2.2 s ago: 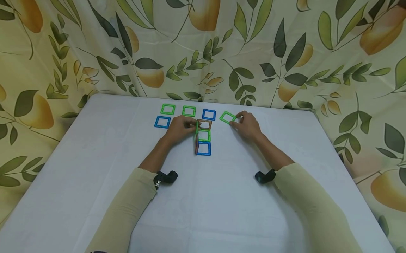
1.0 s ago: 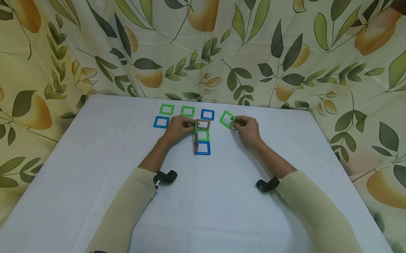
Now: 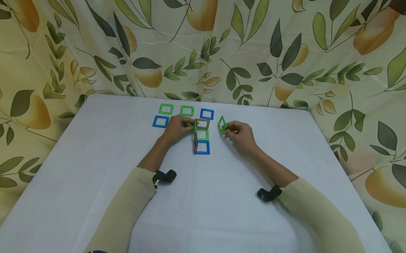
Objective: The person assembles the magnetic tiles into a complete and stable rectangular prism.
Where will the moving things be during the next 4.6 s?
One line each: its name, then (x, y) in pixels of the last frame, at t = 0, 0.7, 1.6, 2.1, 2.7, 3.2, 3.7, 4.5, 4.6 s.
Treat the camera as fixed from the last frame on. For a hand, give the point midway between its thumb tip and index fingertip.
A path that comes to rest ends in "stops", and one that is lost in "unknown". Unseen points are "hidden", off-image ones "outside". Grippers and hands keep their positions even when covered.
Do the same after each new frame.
green square magnetic tile: (221, 125) (215, 131) (209, 132) stops
right hand: (231, 130) (223, 136) (218, 137) (217, 136) (217, 138) (216, 139) (216, 139) (222, 128) (223, 127)

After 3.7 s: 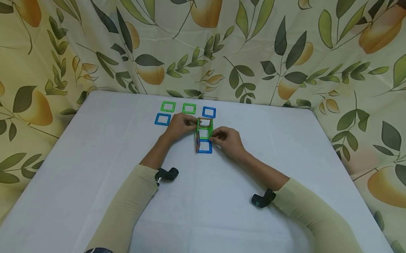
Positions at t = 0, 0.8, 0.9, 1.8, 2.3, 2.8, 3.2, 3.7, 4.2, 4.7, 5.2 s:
blue square magnetic tile: (209, 112) (209, 112) (209, 112) (209, 112) (209, 112) (209, 112) (212, 113) (212, 115) (214, 116) (218, 120) (221, 126)
right hand: (218, 137) (225, 127) (225, 126) (224, 117) (223, 111) (223, 112) (226, 113) (226, 116) (227, 118) (228, 124) (229, 130)

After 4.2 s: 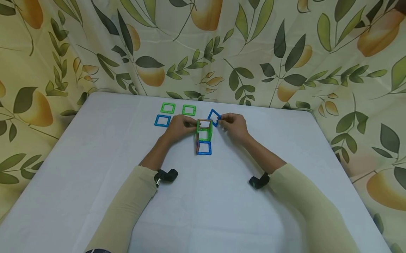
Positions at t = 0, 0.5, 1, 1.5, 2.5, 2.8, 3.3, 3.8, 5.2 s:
blue square magnetic tile: (214, 117) (218, 121) (220, 128) (217, 135) (212, 146) (212, 146) (211, 145) (211, 145) (208, 146)
right hand: (226, 120) (227, 125) (228, 132) (225, 140) (221, 153) (220, 153) (219, 151) (222, 147) (226, 131)

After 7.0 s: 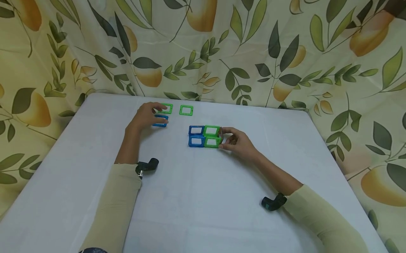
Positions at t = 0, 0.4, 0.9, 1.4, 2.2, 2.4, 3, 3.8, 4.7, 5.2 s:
blue square magnetic tile: (160, 121) (160, 121) (161, 122) (163, 116) (179, 120) (181, 120) (184, 122) (188, 127) (189, 128) (191, 128)
left hand: (174, 115) (172, 121) (170, 122) (172, 117) (188, 120) (190, 120) (192, 122) (195, 126) stops

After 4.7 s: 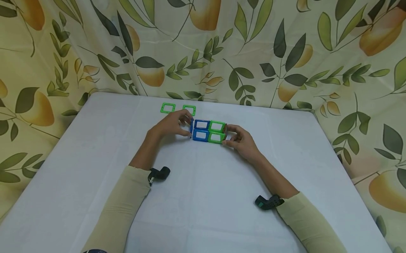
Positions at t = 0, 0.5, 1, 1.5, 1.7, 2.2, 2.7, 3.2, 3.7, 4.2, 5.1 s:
left hand: (199, 127) (201, 128) (201, 128) (198, 123) (195, 118) (181, 109) (179, 108) (180, 109) (177, 109) (179, 110) (186, 111)

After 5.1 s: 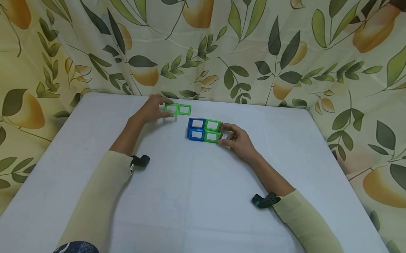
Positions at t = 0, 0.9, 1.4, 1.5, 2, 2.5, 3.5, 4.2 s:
green square magnetic tile: (171, 109) (187, 113) (194, 117) (195, 119) (197, 123) stops
left hand: (181, 110) (196, 115) (202, 118) (203, 119) (207, 123) (207, 124) (207, 125) (199, 106)

